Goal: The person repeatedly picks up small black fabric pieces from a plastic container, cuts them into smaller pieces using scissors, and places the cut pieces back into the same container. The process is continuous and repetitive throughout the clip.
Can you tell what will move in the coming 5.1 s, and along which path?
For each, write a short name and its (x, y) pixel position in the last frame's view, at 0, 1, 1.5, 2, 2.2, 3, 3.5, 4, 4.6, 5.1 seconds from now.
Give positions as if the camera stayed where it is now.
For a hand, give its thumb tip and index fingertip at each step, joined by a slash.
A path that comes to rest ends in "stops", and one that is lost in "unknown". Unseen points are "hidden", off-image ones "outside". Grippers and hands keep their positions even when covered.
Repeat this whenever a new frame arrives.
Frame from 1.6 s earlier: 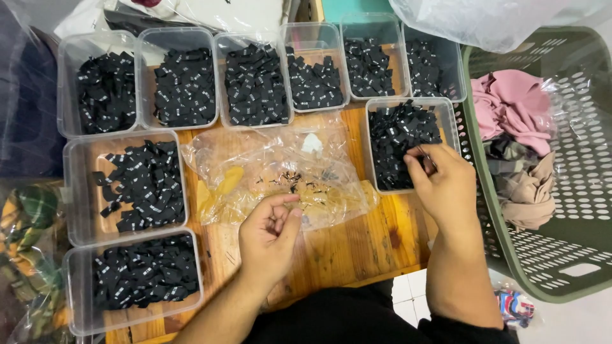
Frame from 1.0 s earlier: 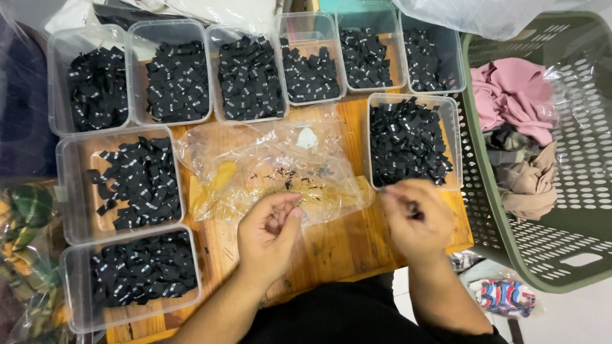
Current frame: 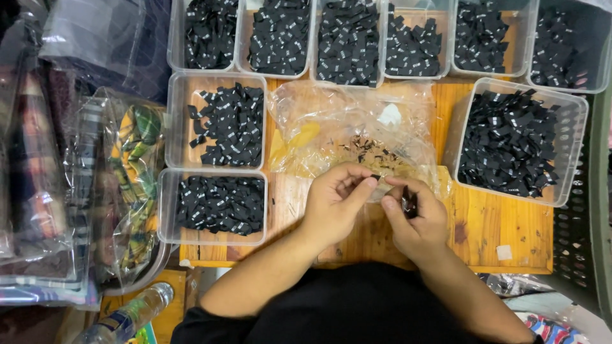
small black thread snips: (408, 202) (393, 197) (395, 203) stops
small black fabric label: (376, 178) (372, 181) (370, 189) stops
right hand: (386, 195)/(388, 181) (389, 201)/(395, 184) (385, 203)/(391, 192) stops

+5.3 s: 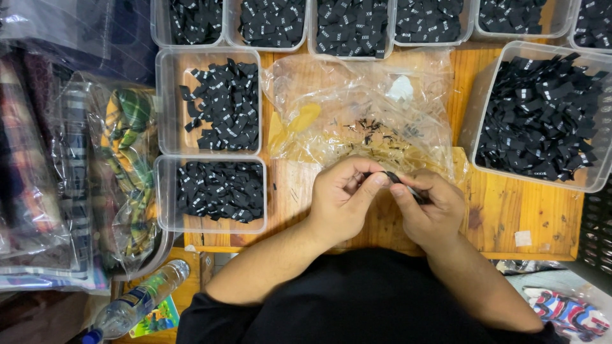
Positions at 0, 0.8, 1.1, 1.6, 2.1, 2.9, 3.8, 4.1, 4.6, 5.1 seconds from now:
small black thread snips: (406, 187) (405, 188) (406, 186) (411, 184) (408, 181) (404, 180) (395, 176) stops
small black fabric label: (377, 175) (376, 175) (376, 174) (373, 161) (364, 158) (370, 160) (374, 165) (375, 163) (379, 169) (378, 170)
left hand: (380, 171)/(383, 169) (382, 171)/(384, 168) (384, 169)/(386, 167) (373, 163)/(374, 152) (365, 164)/(371, 137) (370, 161)/(369, 153) (373, 164)/(368, 148) (371, 162)/(367, 144) (377, 170)/(369, 149) (375, 169)/(366, 147)
right hand: (394, 182)/(399, 177) (391, 183)/(398, 176) (394, 180)/(400, 175) (403, 183)/(412, 167) (407, 184)/(415, 160) (398, 182)/(407, 160) (395, 179)/(398, 164) (395, 177)/(395, 163) (393, 182)/(395, 169) (393, 182)/(394, 169)

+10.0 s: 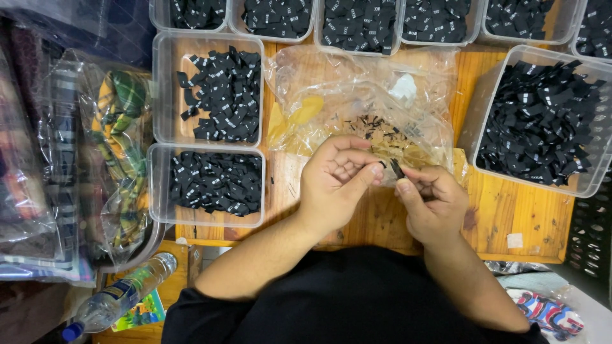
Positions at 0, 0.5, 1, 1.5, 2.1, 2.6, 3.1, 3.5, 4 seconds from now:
small black fabric label: (382, 165) (368, 171) (367, 173) (366, 173) (366, 175) (367, 175) (385, 170) stops

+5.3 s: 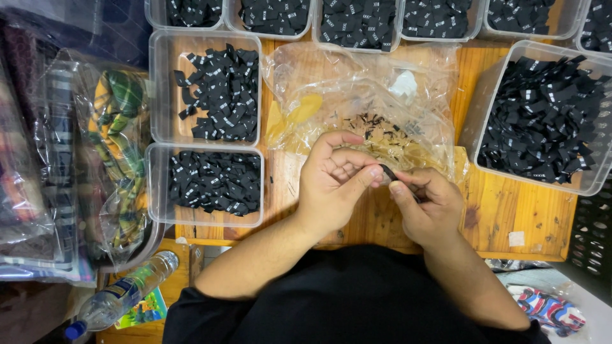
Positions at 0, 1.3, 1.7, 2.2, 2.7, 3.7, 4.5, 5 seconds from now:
small black fabric label: (381, 169) (384, 171) (383, 172) (380, 173) (369, 175) (366, 175) stops
left hand: (377, 168)/(360, 140) (380, 171)/(366, 144) (381, 171)/(369, 144) (383, 173)/(367, 145) (381, 175)/(368, 146) (380, 175)/(372, 144) stops

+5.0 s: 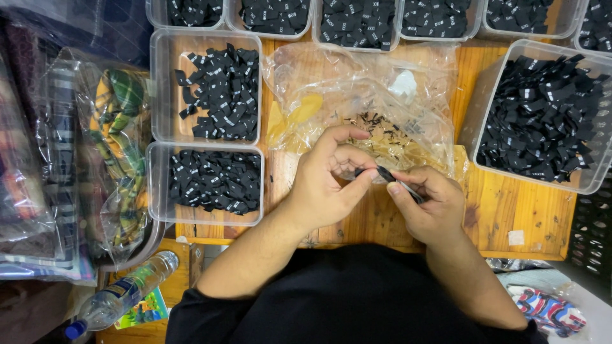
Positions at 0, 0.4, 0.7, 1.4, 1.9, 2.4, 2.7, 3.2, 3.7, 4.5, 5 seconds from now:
small black fabric label: (361, 172) (362, 171) (372, 161) (372, 162) (373, 165) (373, 167) (373, 168) (372, 168) (373, 170) (372, 169) (371, 162)
left hand: (376, 172)/(370, 137) (376, 171)/(370, 137) (367, 162)/(364, 135) (370, 165)/(366, 142) (370, 166)/(371, 153) (373, 167)/(368, 159) (369, 169)/(359, 144) (369, 170)/(352, 138) (370, 171)/(352, 142) (370, 172)/(354, 145) (367, 165)/(357, 147)
right hand: (392, 183)/(394, 173) (392, 181)/(394, 174) (402, 177)/(405, 163) (400, 181)/(402, 161) (388, 180)/(389, 163) (388, 182)/(389, 166) (388, 181)/(387, 169) (386, 183)/(386, 172) (383, 181)/(386, 172) (385, 181)/(386, 172) (393, 179)/(395, 165)

